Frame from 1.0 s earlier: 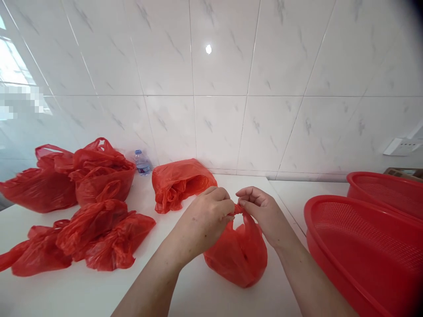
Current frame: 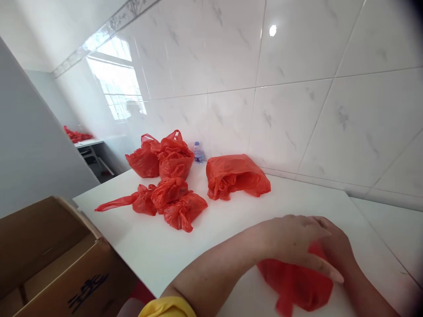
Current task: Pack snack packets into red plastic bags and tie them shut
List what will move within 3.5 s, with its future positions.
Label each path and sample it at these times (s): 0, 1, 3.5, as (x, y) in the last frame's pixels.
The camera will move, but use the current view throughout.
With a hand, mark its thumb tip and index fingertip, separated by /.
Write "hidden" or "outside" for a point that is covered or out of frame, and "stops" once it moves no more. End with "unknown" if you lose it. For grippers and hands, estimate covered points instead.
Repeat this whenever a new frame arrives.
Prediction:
knotted red plastic bag: (296, 278) (199, 219) (184, 211)
left hand: (340, 277)/(339, 238) (192, 203)/(195, 180) (176, 197)/(166, 191)

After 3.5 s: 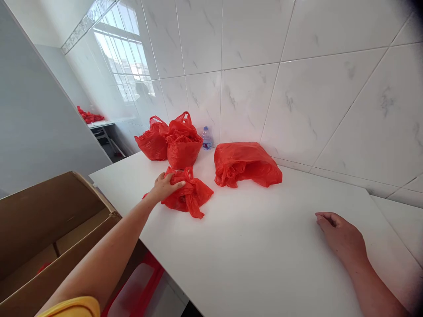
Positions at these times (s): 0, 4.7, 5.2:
large cardboard box: (53, 238) outside outside
right hand: (320, 219)/(317, 218) (68, 278)/(64, 284) (172, 236)/(166, 226)

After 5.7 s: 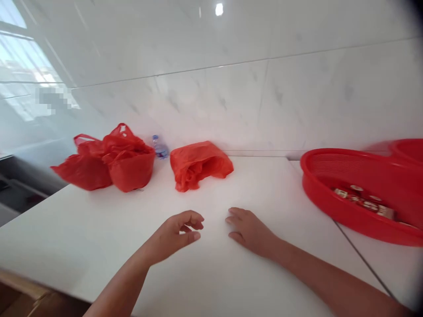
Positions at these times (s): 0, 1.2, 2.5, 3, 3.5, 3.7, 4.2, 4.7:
open red plastic bag: hidden hidden (263, 192) (257, 186) (253, 194) (247, 191) (245, 189) (248, 186)
left hand: (198, 233)/(202, 224) (198, 173)/(200, 167) (202, 163)/(196, 156) (243, 197)/(241, 180) (219, 195)/(220, 197) (211, 186)/(213, 191) (212, 177)/(211, 185) (215, 177)/(212, 184)
right hand: (233, 233)/(227, 223) (212, 191)/(205, 183) (290, 180)/(288, 180) (280, 184)/(275, 186) (296, 211)/(294, 197) (295, 208)/(290, 200) (285, 199)/(281, 189) (291, 198)/(294, 195)

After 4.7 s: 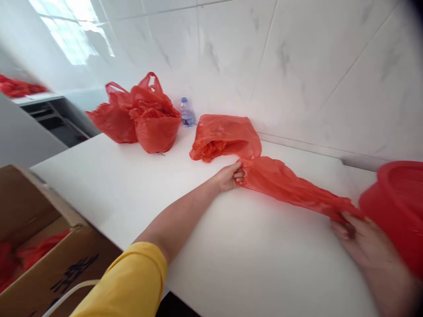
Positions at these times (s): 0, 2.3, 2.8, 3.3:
open red plastic bag: (284, 183) hidden (286, 218) (303, 233)
left hand: (245, 161)/(239, 169) outside/(346, 312) unknown

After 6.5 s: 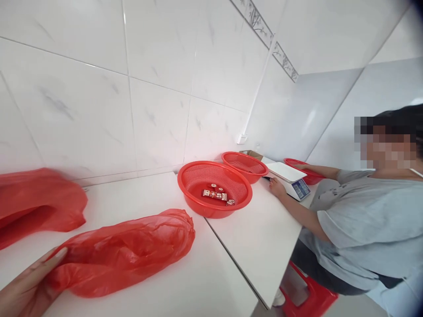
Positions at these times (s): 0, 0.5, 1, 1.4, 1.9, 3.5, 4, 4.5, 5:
open red plastic bag: hidden hidden (142, 252) (130, 258) (120, 250) (123, 249) (125, 248) (126, 248) (122, 259)
red plastic colander basket: (215, 188) (215, 188) (215, 188) (215, 188) (222, 196) (224, 221) stops
bunch of red snack packets: (215, 193) (215, 193) (215, 193) (215, 193) (215, 193) hidden (214, 214) (210, 187) (127, 235)

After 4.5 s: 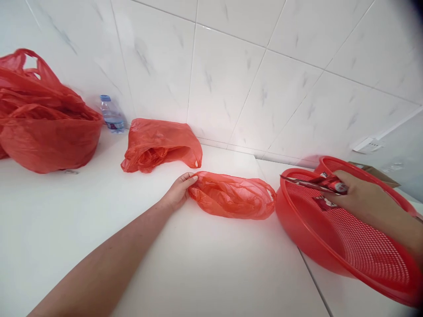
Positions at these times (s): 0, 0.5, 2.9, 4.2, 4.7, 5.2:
open red plastic bag: (233, 195) (230, 201) (233, 205) (233, 209) (225, 204) (219, 191)
red plastic colander basket: (347, 233) (347, 233) (347, 233) (393, 246) (403, 246) (403, 246)
bunch of red snack packets: (321, 186) (232, 187) (227, 206) stops
small dark snack packet: hidden hidden (313, 190) (234, 205) (234, 205) hidden
left hand: (198, 178)/(199, 179) (198, 178)/(198, 180) (200, 179)/(197, 181) (199, 180)/(197, 181) (203, 196)/(203, 176) (184, 170)/(186, 167)
right hand: (323, 190)/(329, 189) (241, 184)/(235, 176) (303, 192)/(305, 185) (322, 239)/(325, 220) (242, 204)/(239, 195) (256, 182)/(251, 181)

